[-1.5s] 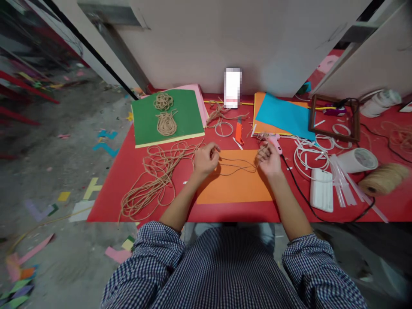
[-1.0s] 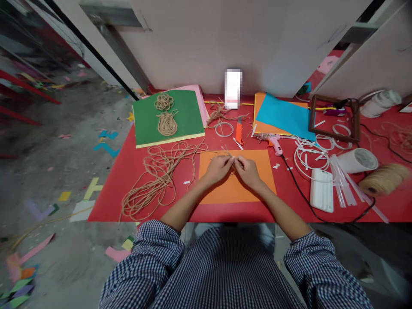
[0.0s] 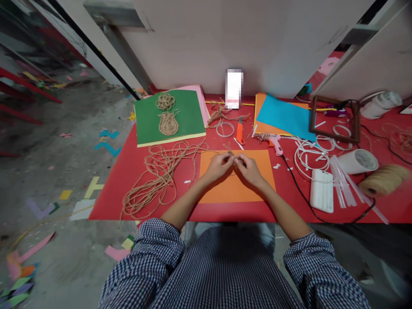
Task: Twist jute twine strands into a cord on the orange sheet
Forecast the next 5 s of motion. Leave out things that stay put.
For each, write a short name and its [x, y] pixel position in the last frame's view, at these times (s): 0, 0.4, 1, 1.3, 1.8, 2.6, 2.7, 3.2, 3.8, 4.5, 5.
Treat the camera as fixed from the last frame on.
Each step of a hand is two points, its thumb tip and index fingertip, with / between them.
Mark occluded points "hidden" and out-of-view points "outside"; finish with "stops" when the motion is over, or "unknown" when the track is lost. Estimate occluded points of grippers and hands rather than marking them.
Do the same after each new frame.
short jute twine strands: [233, 159] [233, 158] [234, 160] [234, 161] [234, 163] [234, 161] [234, 161] [234, 161] [233, 161] [224, 165] [221, 164]
left hand: [234, 158]/[232, 164] [233, 157]/[231, 164] [234, 158]/[232, 165] [236, 157]/[233, 164] [236, 161]/[235, 166] [235, 157]/[231, 164] [234, 156]/[232, 164] [234, 158]/[232, 165] [233, 155]/[230, 164] [225, 147]/[224, 156] [215, 143]/[216, 151]
right hand: [235, 159]/[234, 164] [235, 162]/[234, 165] [235, 162]/[236, 166] [237, 160]/[238, 165] [237, 164]/[238, 169] [235, 162]/[238, 168] [235, 162]/[237, 167] [237, 161]/[237, 165] [239, 158]/[239, 160] [223, 184]/[224, 185] [230, 173]/[224, 167]

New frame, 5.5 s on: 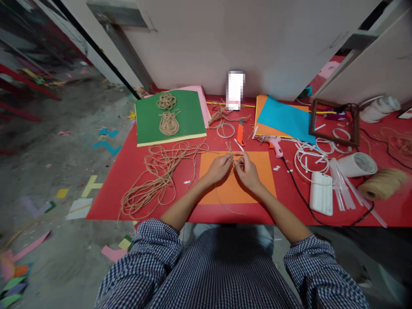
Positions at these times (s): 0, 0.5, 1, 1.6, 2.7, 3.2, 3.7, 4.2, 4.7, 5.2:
left hand: [232, 160]/[231, 165] [232, 161]/[234, 165] [231, 164]/[231, 164] [235, 166]/[236, 161] [233, 167]/[236, 162] [219, 151]/[221, 149] [209, 147]/[211, 141] [235, 161]/[234, 166] [233, 161]/[230, 170] [233, 160]/[229, 169]
right hand: [235, 162]/[235, 156] [237, 161]/[235, 162] [234, 164]/[234, 167] [235, 164]/[234, 162] [233, 165]/[232, 166] [244, 154]/[243, 159] [247, 153]/[246, 157] [236, 161]/[234, 162] stops

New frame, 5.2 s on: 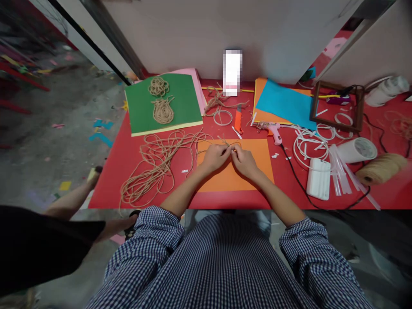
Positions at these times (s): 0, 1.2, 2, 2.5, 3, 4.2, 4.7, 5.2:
short jute twine strands: [230, 148] [230, 149] [229, 148] [214, 155] [230, 148] [230, 148] [232, 150] [235, 148]
left hand: [231, 148]/[227, 157] [231, 143]/[227, 153] [232, 144]/[226, 154] [213, 128]/[214, 141] [231, 149]/[231, 155] [233, 154]/[236, 148] [228, 150]/[232, 147] unknown
right hand: [231, 151]/[229, 150] [231, 148]/[232, 153] [231, 152]/[231, 155] [224, 186]/[224, 178] [231, 150]/[231, 147] [232, 150]/[229, 150] [236, 145]/[235, 150] [250, 136]/[251, 143]

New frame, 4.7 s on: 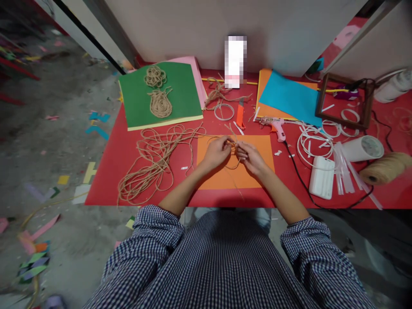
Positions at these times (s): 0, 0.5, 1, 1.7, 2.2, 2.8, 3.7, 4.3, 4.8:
short jute twine strands: [234, 147] [237, 145] [236, 144] [235, 142] [232, 146] [234, 148] [233, 148] [211, 148] [232, 142]
right hand: [238, 142]/[238, 147] [254, 133]/[254, 140] [243, 139]/[241, 146] [235, 145]/[236, 152] unknown

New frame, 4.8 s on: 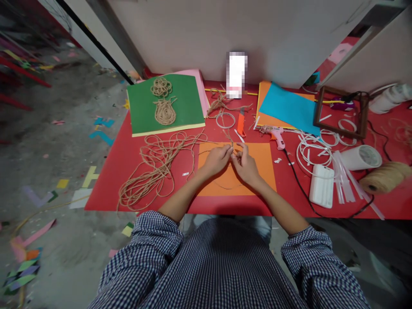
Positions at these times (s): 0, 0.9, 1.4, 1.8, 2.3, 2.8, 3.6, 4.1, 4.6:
right hand: [232, 155]/[235, 146] [239, 152]/[238, 155] [236, 150]/[234, 157] [252, 142]/[250, 150] [245, 146]/[242, 153] [234, 156]/[235, 161] stops

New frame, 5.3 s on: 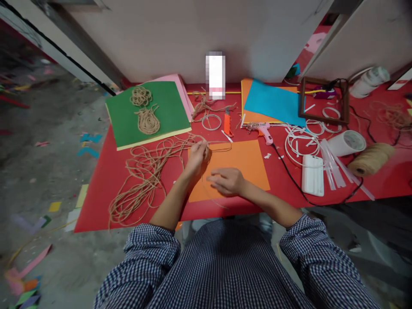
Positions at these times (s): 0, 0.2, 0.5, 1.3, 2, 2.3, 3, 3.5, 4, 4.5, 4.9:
short jute twine strands: [209, 153] [220, 151] [222, 151] [221, 152] [223, 152] [224, 154] [220, 152] stops
left hand: [207, 139]/[206, 150] [217, 147]/[216, 155] [222, 153]/[222, 158] [219, 150]/[222, 153] [225, 154]/[229, 155] [224, 153]/[224, 157] unknown
right hand: [213, 185]/[209, 182] [224, 156]/[226, 151] [224, 154]/[224, 154] [224, 156]/[224, 161] [224, 152]/[223, 158] [228, 148]/[226, 155] [230, 146]/[231, 155] [223, 155]/[225, 162] stops

